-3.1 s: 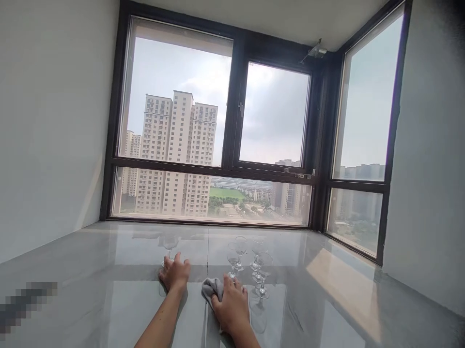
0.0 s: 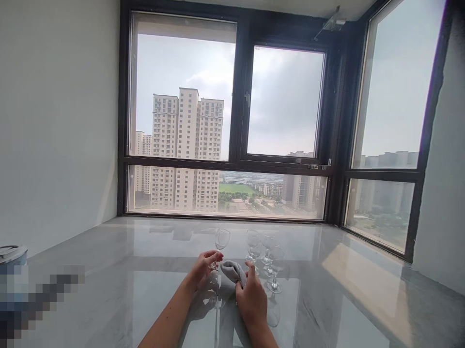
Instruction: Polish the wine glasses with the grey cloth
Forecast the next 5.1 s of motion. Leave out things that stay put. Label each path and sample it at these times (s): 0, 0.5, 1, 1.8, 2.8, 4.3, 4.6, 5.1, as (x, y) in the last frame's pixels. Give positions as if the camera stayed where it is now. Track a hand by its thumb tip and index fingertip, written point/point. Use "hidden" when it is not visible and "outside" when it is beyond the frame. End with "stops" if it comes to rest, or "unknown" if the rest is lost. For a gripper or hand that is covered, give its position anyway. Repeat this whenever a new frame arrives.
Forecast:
grey cloth: (233, 273) (219, 287) (218, 304) (218, 304) (218, 304) (218, 304) (215, 303) (308, 313)
clear wine glass: (221, 246) (211, 243) (217, 255) (234, 261) (235, 260) (247, 271) stops
left hand: (220, 252)/(222, 257) (215, 248)/(214, 248) (228, 267)/(228, 265) (235, 278)/(236, 274) (228, 274)/(231, 276) (217, 262)/(219, 266) stops
right hand: (244, 283)/(244, 263) (229, 294)/(232, 263) (234, 278)/(242, 260) (241, 281)/(246, 261) (238, 280)/(239, 260) (234, 289)/(238, 274) (228, 321)/(225, 280) (326, 323)/(321, 292)

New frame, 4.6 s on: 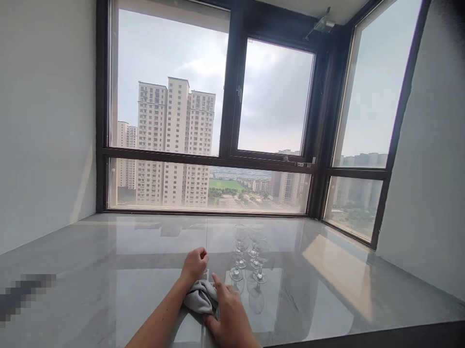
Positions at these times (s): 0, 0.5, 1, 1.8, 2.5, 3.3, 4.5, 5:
grey cloth: (201, 299) (289, 300) (282, 288) stops
clear wine glass: (236, 270) (236, 270) (236, 270) (216, 254) (172, 239) stops
clear wine glass: (240, 253) (240, 253) (240, 253) (240, 253) (240, 253) (238, 251) (163, 252) (163, 252)
left hand: (205, 257)/(206, 261) (205, 258)/(205, 262) (222, 272)/(228, 270) (218, 282)/(221, 274) (180, 263)/(175, 255) (242, 279)/(240, 267) (235, 306)/(236, 284) (259, 294)/(261, 283)
right hand: (214, 315)/(212, 276) (305, 308)/(301, 281) (296, 294)/(294, 275) (294, 292)/(290, 274) stops

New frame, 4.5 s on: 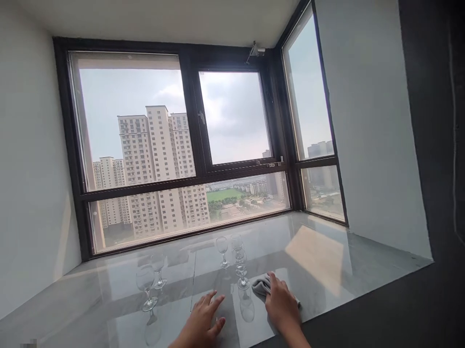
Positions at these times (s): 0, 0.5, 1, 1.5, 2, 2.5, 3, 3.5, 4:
clear wine glass: (242, 270) (240, 278) (154, 313) (131, 309) stops
clear wine glass: (223, 251) (223, 251) (223, 251) (223, 251) (223, 251) (216, 253) (178, 263) stops
clear wine glass: (240, 258) (240, 258) (240, 258) (240, 258) (240, 258) (240, 258) (240, 258) (240, 258) (219, 270)
left hand: (221, 321)/(223, 298) (241, 303)/(245, 290) outside/(167, 340) outside/(139, 334) (213, 309)/(215, 292) (228, 274)/(224, 267) (190, 284)/(186, 277) (239, 292)/(240, 272) (228, 295)/(224, 282)

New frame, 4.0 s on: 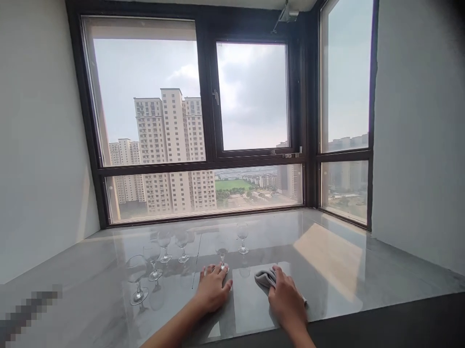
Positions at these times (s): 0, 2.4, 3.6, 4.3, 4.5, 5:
grey cloth: (265, 280) (265, 279) (240, 261) (253, 259) (254, 255) (232, 264)
clear wine glass: (222, 254) (176, 259) stops
clear wine glass: (242, 238) hidden (226, 251) (233, 267) (233, 265) (220, 253)
right hand: (278, 285)/(273, 269) (279, 285)/(272, 268) (243, 265)/(248, 251) (252, 257)/(261, 247) (252, 256)/(264, 250) (235, 270)/(239, 252)

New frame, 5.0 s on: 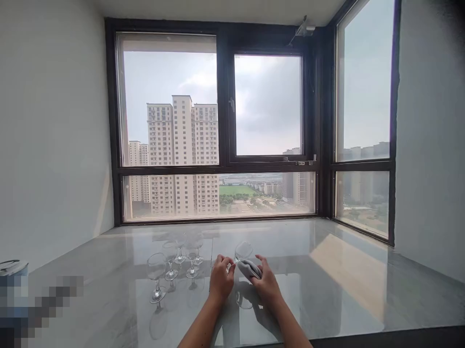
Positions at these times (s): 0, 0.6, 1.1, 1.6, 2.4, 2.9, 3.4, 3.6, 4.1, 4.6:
grey cloth: (248, 269) (251, 268) (247, 273) (246, 272) (239, 277) (235, 279) (239, 273) (240, 273) (240, 271) (240, 276)
clear wine glass: (193, 259) (193, 259) (193, 259) (193, 259) (193, 259) (191, 258) (194, 260) (206, 255) (218, 253) (221, 253)
clear wine glass: (242, 255) (229, 253) (214, 263) (223, 257) (240, 251) (250, 247) stops
left hand: (232, 265)/(235, 267) (228, 265)/(231, 267) (229, 270)/(231, 271) (234, 275)/(243, 270) (195, 264)/(184, 258) (198, 264)/(186, 257) (201, 265)/(196, 257) (209, 265)/(207, 256) (217, 267)/(220, 261) (221, 269)/(224, 264)

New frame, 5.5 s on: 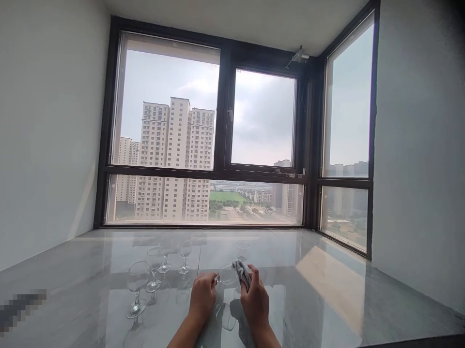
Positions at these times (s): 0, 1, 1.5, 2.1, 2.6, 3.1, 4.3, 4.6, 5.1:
grey cloth: (242, 274) (233, 288) (223, 302) (221, 303) (219, 294) (223, 292) (231, 287) (230, 287) (225, 292)
clear wine glass: (226, 274) (214, 271) (214, 267) (223, 265) (234, 263) (242, 267) (249, 267) stops
left hand: (212, 282)/(219, 282) (221, 270)/(221, 276) (217, 278)/(218, 281) (212, 287)/(218, 270) (189, 276)/(190, 266) (190, 274)/(190, 266) (195, 272)/(193, 263) (194, 271)/(193, 263) (192, 267)/(192, 265)
right hand: (247, 283)/(247, 266) (238, 295)/(237, 268) (228, 309)/(225, 274) (226, 318)/(218, 277) (225, 303)/(225, 275) (230, 298)/(232, 276) (235, 292)/(239, 276) (234, 294)/(237, 277) (235, 306)/(229, 280)

